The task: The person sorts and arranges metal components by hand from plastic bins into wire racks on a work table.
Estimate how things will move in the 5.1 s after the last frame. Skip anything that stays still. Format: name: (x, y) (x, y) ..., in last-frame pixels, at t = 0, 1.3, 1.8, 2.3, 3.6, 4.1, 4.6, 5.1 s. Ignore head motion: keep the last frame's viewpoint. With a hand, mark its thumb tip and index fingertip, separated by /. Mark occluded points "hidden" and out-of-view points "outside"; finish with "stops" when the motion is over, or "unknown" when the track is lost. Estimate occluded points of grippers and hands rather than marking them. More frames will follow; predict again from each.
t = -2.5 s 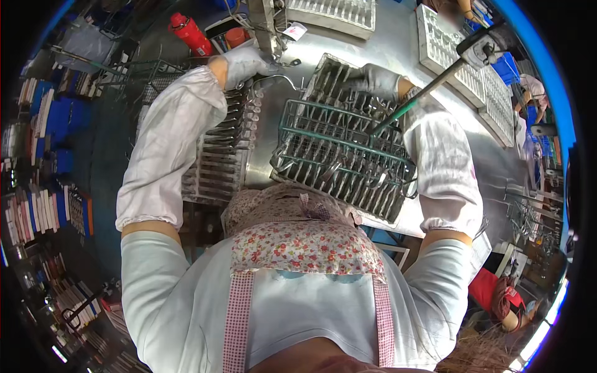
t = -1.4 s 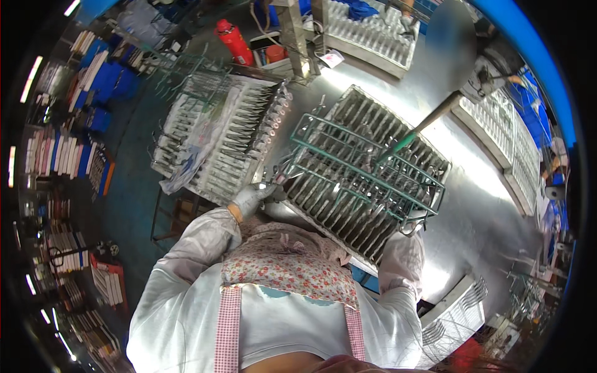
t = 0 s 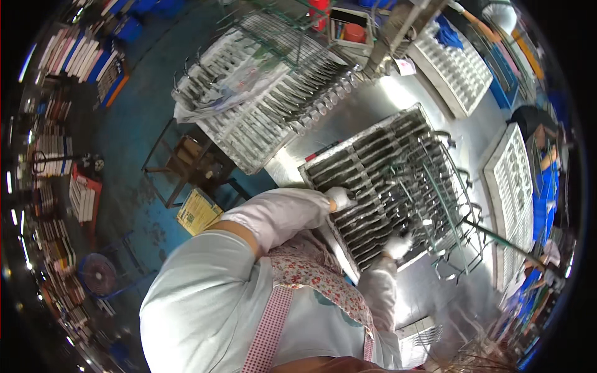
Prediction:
bunch of forked metal handles: hidden hidden (275, 125) (257, 139) (324, 202) (351, 212) (359, 182) (329, 238)
forked metal handle: hidden hidden hidden hidden (367, 226) (384, 236) (389, 243) (371, 266)
left hand: (357, 203)/(351, 194) (268, 136)/(270, 129) (258, 136)/(271, 137) (267, 146)/(274, 149) (311, 174)/(333, 206) (338, 179)/(362, 208) (351, 171)/(361, 191) (325, 238)/(351, 225)
right hand: (401, 225)/(410, 225) (307, 115)/(310, 105) (309, 105)/(314, 98) (271, 134)/(276, 129) (362, 249)/(369, 231) (383, 257)/(383, 241) (378, 249)/(383, 250) (384, 274)/(400, 249)

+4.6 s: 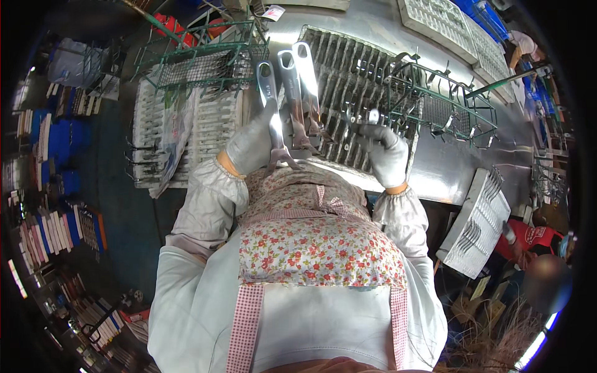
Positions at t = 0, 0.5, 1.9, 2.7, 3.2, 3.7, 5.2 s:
bunch of forked metal handles: (289, 103) (302, 155) (230, 126) (205, 110) hidden hidden hidden
forked metal handle: (366, 126) (366, 152) (292, 112) (324, 96) (355, 112) hidden hidden
left hand: (274, 100)/(300, 109) (301, 159)/(308, 131) (243, 144)/(246, 142) (213, 108)/(214, 108) (233, 57)/(240, 49) (255, 92)/(258, 89) (202, 119)/(215, 112)
right hand: (363, 139)/(365, 135) (382, 148)/(374, 119) (301, 121)/(301, 112) (325, 102)/(326, 108) (356, 113)/(353, 125) (343, 119)/(352, 117) (238, 88)/(239, 84)

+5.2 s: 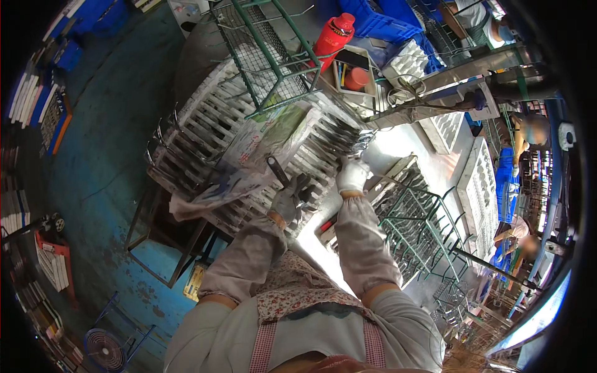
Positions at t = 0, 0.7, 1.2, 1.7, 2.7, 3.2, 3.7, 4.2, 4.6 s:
bunch of forked metal handles: (285, 179) (293, 174) (281, 184) (292, 226) (372, 288) (392, 299) (399, 304) (373, 319) (391, 319)
forked metal handle: hidden hidden (361, 136) (341, 188) (398, 288) (409, 296) (417, 308) (406, 334) (430, 328)
left hand: (295, 179)/(307, 177) (304, 180)/(314, 183) (272, 189)/(292, 195) (262, 222)/(300, 225) (363, 280)/(383, 281) (393, 298)/(394, 291) (393, 317)/(394, 303) (376, 315)/(386, 308) (382, 323)/(397, 319)
right hand: (339, 168)/(342, 163) (333, 174)/(336, 170) (351, 138)/(353, 144) (339, 213)/(341, 208) (408, 296)/(399, 287) (415, 307)/(406, 301) (408, 319)/(409, 315) (405, 332)/(411, 337) (425, 331)/(429, 332)

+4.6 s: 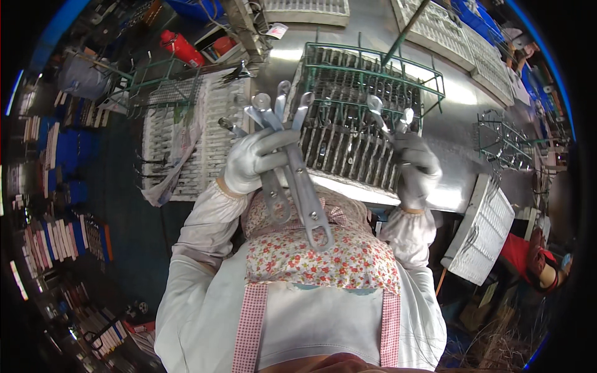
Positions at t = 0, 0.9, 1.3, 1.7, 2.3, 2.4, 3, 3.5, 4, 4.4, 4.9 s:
bunch of forked metal handles: (285, 163) (231, 131) (237, 129) (316, 48) (351, 70) (340, 62) (252, 153) (196, 152) (210, 120) hidden hidden
forked metal handle: hidden hidden hidden hidden hidden hidden hidden (241, 129) (259, 122) hidden hidden
left hand: (288, 176)/(285, 157) (248, 150)/(249, 146) (239, 144)/(243, 146) (311, 43)/(299, 56) (350, 65)/(340, 70) (332, 63)/(326, 69) (255, 148)/(266, 155) (187, 143)/(207, 142) (218, 108)/(232, 109) (215, 104)/(222, 104) (239, 91)/(243, 90)
right hand: (398, 160)/(404, 156) (431, 100)/(432, 92) (420, 89)/(418, 86) (432, 172)/(433, 165) (411, 271)/(415, 266) (411, 246)/(414, 241) (263, 163)/(264, 152) (243, 145)/(244, 139) (272, 130)/(270, 128) (300, 84)/(302, 81) (296, 73)/(296, 69)

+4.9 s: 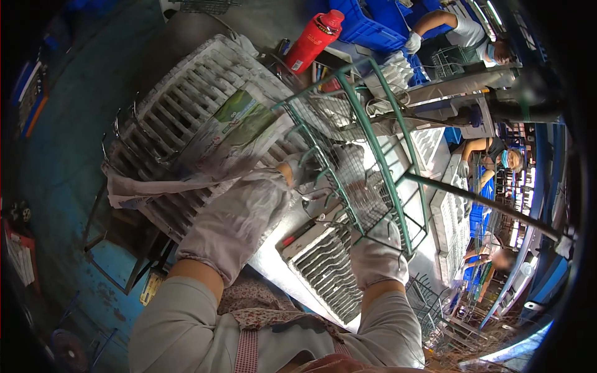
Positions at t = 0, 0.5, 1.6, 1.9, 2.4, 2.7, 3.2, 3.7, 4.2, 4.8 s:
forked metal handle: hidden hidden (380, 327) (386, 341) (371, 320) (380, 331) (373, 349) (375, 352) (361, 320) (302, 224)
forked metal handle: hidden hidden (387, 311) (389, 320) (386, 318) (388, 325) (384, 348) (388, 355) (396, 335) (414, 241)
left hand: (302, 151)/(306, 154) (234, 137)/(246, 131) (380, 337)/(381, 326) (390, 342)/(388, 339) (366, 314)/(380, 319) (373, 344)/(373, 335) (366, 351)/(382, 354) (371, 352)/(388, 352) (361, 330)/(364, 316) (315, 220)/(306, 223)
right hand: (353, 177)/(354, 171) (355, 179)/(356, 173) (363, 336)/(367, 330) (368, 341)/(369, 336) (392, 328)/(387, 320) (384, 330)/(386, 322) (370, 355)/(383, 354) (383, 356)/(393, 351) (394, 339)/(401, 335) (421, 245)/(419, 237)

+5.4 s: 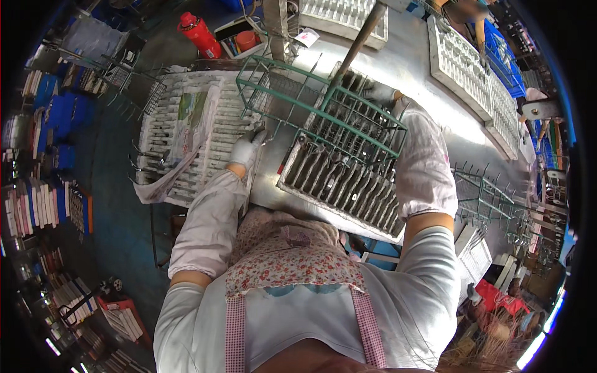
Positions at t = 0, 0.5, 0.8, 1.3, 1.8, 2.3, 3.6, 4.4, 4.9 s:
bunch of forked metal handles: hidden hidden hidden hidden (366, 203) (360, 202) (370, 221) (379, 209) (380, 204)
forked metal handle: hidden hidden hidden hidden hidden hidden hidden (398, 217) (437, 199)
left hand: (264, 131)/(262, 128) (288, 168)/(280, 173) (329, 182)/(319, 175) (315, 175)/(305, 173) (371, 212)/(364, 218) (371, 213)/(366, 215) (374, 231)/(375, 220) (384, 220)/(385, 223) (391, 223)/(391, 213)
right hand: (354, 95)/(353, 92) (396, 151)/(397, 151) (350, 198)/(352, 191) (368, 202)/(366, 199) (391, 182)/(400, 178) (392, 170)/(400, 173) (400, 175)/(401, 175) (391, 232)/(393, 227) (432, 210)/(422, 209)

